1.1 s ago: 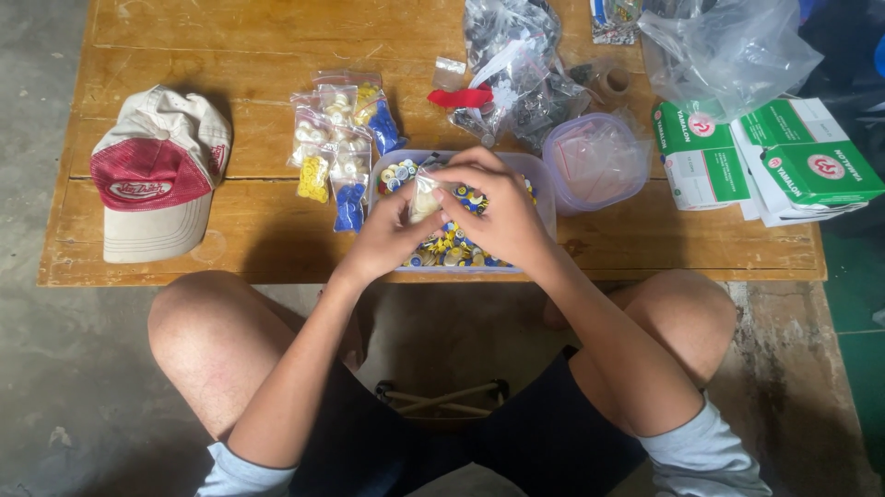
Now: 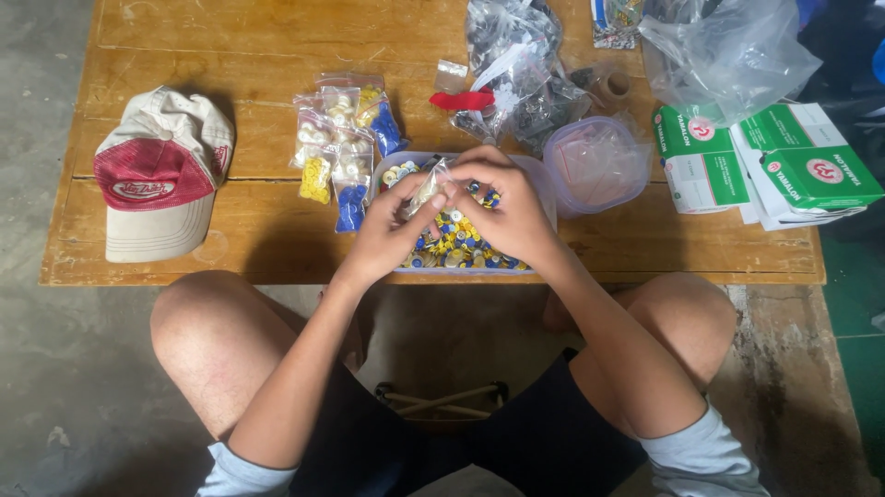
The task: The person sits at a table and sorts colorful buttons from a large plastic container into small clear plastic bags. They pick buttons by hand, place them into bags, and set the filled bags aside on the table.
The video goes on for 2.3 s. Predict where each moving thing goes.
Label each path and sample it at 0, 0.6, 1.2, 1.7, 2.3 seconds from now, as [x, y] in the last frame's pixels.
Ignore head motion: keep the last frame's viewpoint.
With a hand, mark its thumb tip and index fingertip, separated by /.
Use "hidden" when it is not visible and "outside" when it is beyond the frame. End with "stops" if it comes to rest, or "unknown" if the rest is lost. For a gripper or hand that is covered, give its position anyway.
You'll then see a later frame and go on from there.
small clear bag of white buttons: [426, 191] [407, 181] [392, 178] [380, 184] [364, 183]
left hand: [441, 200]/[451, 178] [431, 187]/[435, 184] [415, 182]/[417, 182] [375, 157]/[397, 169] [372, 162]/[385, 168]
right hand: [447, 185]/[439, 182] [470, 188]/[468, 177] [453, 225]/[468, 209] [463, 221]/[458, 216] [410, 252]/[398, 250]

